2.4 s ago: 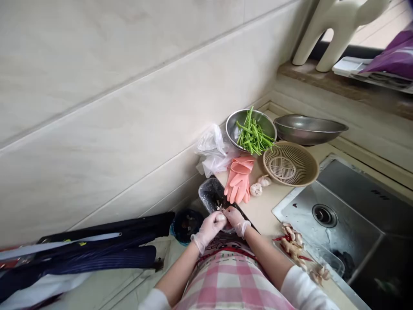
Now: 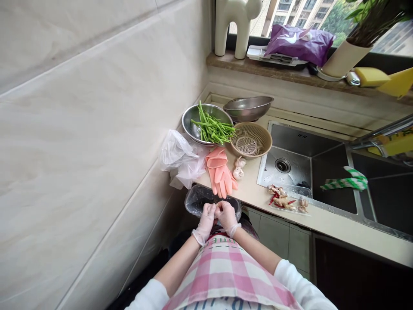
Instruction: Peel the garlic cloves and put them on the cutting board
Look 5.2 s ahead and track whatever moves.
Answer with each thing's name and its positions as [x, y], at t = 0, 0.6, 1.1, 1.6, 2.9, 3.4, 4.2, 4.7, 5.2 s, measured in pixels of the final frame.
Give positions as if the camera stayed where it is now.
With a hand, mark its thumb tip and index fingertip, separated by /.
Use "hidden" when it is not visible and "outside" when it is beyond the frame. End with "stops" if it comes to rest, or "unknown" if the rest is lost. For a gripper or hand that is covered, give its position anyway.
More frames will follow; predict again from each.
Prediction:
left hand: [216, 204]/[214, 209] [215, 206]/[216, 212] [214, 204]/[216, 213] [216, 211]/[213, 214] [214, 222]/[214, 208] [214, 223]/[211, 216] [216, 227]/[215, 213] [219, 223]/[216, 213] [215, 219]/[216, 212]

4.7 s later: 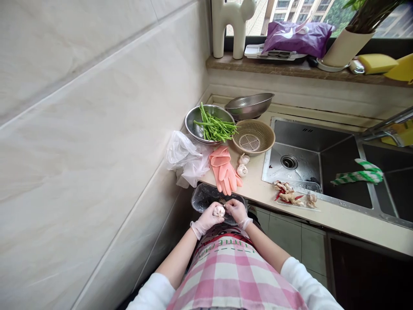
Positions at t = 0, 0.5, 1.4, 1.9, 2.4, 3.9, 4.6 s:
right hand: [226, 205]/[223, 206] [222, 208]/[217, 208] [224, 213]/[224, 213] [226, 209]/[224, 210] [223, 213]/[222, 213] [222, 213]/[221, 215] [224, 208]/[224, 209]

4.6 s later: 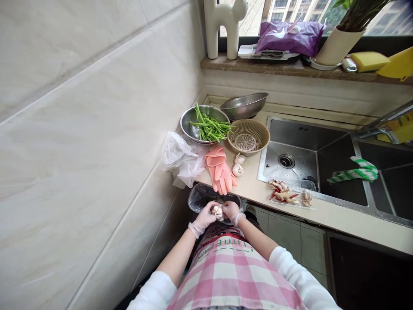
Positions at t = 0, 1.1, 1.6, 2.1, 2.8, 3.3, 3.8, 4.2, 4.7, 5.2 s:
left hand: [222, 217]/[220, 207] [224, 212]/[223, 206] [224, 215]/[220, 208] [230, 216]/[229, 209] [225, 210]/[220, 199] [226, 216]/[225, 205] [224, 213]/[222, 210] stops
right hand: [220, 207]/[221, 209] [218, 211]/[217, 208] [221, 204]/[223, 206] [225, 208]/[229, 209] [266, 195]/[264, 193] [218, 211]/[219, 210] [221, 212]/[218, 208] [222, 212]/[220, 208] [223, 212]/[220, 209] [223, 207]/[220, 209]

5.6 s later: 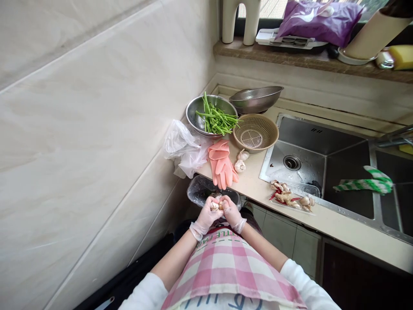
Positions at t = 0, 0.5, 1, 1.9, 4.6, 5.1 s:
left hand: [225, 212]/[217, 205] [224, 211]/[217, 205] [225, 211]/[218, 203] [216, 199]/[215, 194] [215, 196]/[215, 203] [218, 194]/[218, 200]
right hand: [222, 201]/[219, 203] [219, 203]/[220, 201] [225, 204]/[227, 204] [222, 206]/[225, 202] [214, 207]/[215, 212] [215, 201]/[217, 205]

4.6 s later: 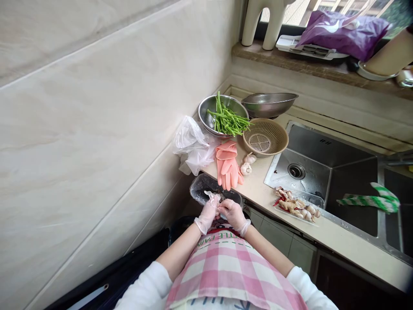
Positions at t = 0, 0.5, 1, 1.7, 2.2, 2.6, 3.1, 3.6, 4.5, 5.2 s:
garlic bulb: [215, 201] [218, 199] [217, 198] [218, 199] [219, 199] [220, 199] [218, 213] [224, 213] [310, 208] [312, 203]
left hand: [220, 195]/[219, 203] [223, 194]/[222, 200] [221, 191]/[222, 194] [220, 192]/[222, 190] [220, 191]/[221, 187] [222, 196]/[222, 197] [224, 199]/[224, 202] [225, 198]/[227, 193] [311, 197]/[312, 197] [314, 193]/[314, 196]
right hand: [218, 206]/[218, 211] [220, 200]/[221, 204] [217, 205]/[218, 203] [219, 204]/[217, 201] [220, 202]/[219, 198] [221, 200]/[220, 198] [221, 206]/[220, 201] [225, 204]/[220, 198] [312, 201]/[304, 197] [311, 198]/[307, 203]

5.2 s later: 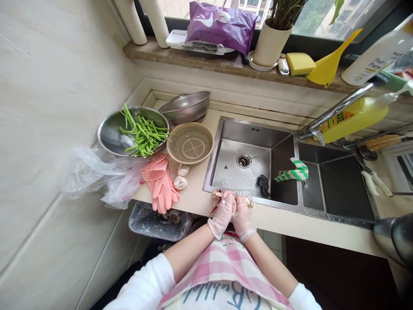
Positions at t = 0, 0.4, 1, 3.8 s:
left hand: [233, 194]/[235, 196] [231, 191]/[234, 199] [237, 202]/[236, 192] [243, 211]/[244, 209]
right hand: [233, 199]/[232, 204] [241, 198]/[236, 198] [236, 201]/[232, 197] [241, 202]/[240, 206]

